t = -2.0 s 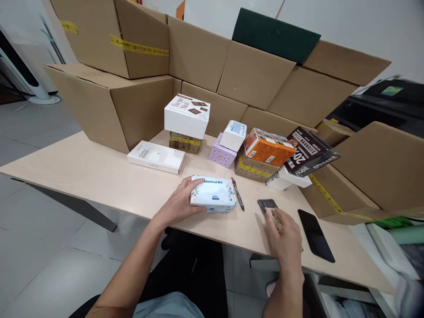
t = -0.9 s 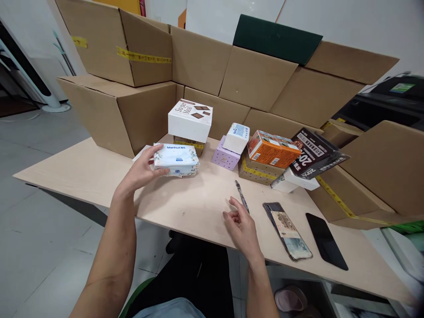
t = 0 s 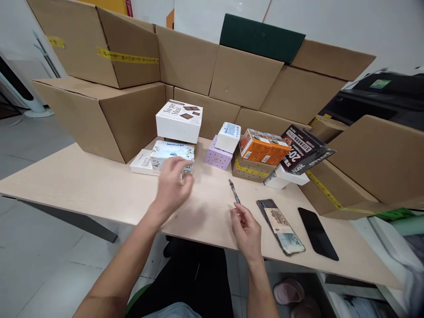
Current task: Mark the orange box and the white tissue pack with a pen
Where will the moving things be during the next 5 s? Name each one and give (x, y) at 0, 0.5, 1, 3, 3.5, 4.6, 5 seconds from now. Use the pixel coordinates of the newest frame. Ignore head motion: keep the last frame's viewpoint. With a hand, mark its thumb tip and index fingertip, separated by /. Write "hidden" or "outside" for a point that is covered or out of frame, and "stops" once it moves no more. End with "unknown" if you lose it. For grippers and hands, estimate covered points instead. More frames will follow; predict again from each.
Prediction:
small orange box: (256, 146) (256, 146) (265, 147) (210, 207) (212, 198) (218, 197) (217, 196)
left hand: (186, 172)/(192, 163) (234, 157)/(225, 145) (270, 158)/(266, 141) (202, 228)/(194, 193) (201, 199)/(202, 194) (207, 209)/(209, 195) (205, 208)/(207, 191)
right hand: (233, 213)/(233, 205) (239, 214)/(234, 211) (238, 214)/(233, 212) (223, 217)/(221, 205) (223, 219)/(224, 203) (234, 207)/(228, 198) (219, 211)/(219, 201)

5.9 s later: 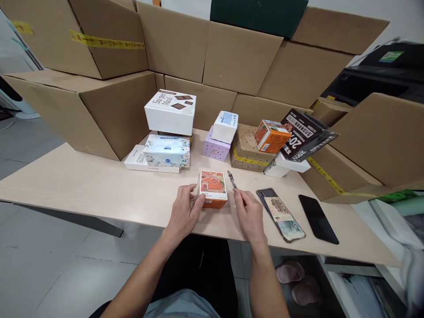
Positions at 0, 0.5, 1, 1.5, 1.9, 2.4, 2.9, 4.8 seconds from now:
black and grey pen: (233, 184) (239, 181) (252, 178) (245, 180) (244, 180) (259, 181) (232, 185) (232, 192)
phone in clear case with banknote: (281, 214) (281, 214) (281, 214) (281, 214) (281, 214) (281, 214) (281, 214) (211, 220)
left hand: (201, 195)/(199, 185) (211, 204)/(211, 192) (213, 205)/(219, 195) (212, 204)/(219, 195) (212, 204)/(219, 194) (212, 204)/(218, 195) (208, 204)/(216, 194) unknown
right hand: (237, 193)/(230, 191) (238, 184)/(240, 191) (237, 176)/(233, 176) (225, 180)/(223, 185) (224, 180)/(223, 185) (243, 176)/(238, 179) (233, 193)/(236, 196) (227, 201)/(198, 197)

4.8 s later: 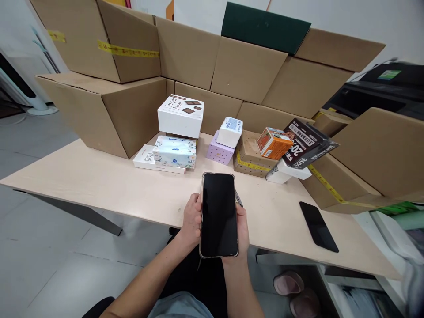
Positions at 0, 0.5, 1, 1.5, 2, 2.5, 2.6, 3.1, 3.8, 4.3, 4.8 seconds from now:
small orange box: hidden hidden (210, 184) (216, 188) (210, 187) (174, 177) stops
black and grey pen: (238, 199) (238, 199) (238, 199) (238, 199) (238, 199) (238, 199) (238, 199) (238, 199) (238, 199) (238, 199) (236, 181)
phone in clear case with banknote: (219, 215) (218, 214) (235, 213) (275, 208) (273, 209) (268, 205) (269, 207) (250, 206) stops
white floral tissue pack: (230, 132) (230, 132) (230, 132) (230, 132) (230, 132) (230, 132) (230, 132) (227, 132) (229, 154) (226, 203) (225, 203)
right hand: (231, 201)/(204, 195) (231, 199)/(202, 193) (250, 201)/(226, 193) (268, 209)/(277, 199) (270, 210)/(275, 203) (261, 205)/(264, 196) (256, 202)/(259, 193) (223, 142)/(241, 126) (239, 162)/(243, 150) (251, 195)/(246, 191) (241, 188)/(243, 190)

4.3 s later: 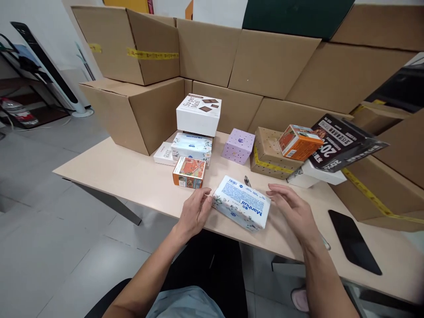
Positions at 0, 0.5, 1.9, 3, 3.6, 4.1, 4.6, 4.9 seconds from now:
black and grey pen: (248, 183) (254, 181) (284, 210) (287, 207) (340, 212) (276, 182) (269, 180) (268, 179)
white floral tissue pack: (242, 203) (241, 203) (244, 201) (244, 195) (243, 191) (237, 188) stops
left hand: (209, 198)/(212, 192) (214, 206)/(215, 193) (222, 202)/(220, 183) (222, 198)/(223, 179) (237, 211)/(245, 204) (242, 205)/(247, 195) stops
right hand: (269, 197)/(264, 192) (258, 189)/(260, 191) (262, 210)/(263, 208) (268, 205)/(268, 199) (357, 211)/(310, 200) (253, 179)/(251, 184) (250, 181)/(248, 187) (249, 181)/(248, 187)

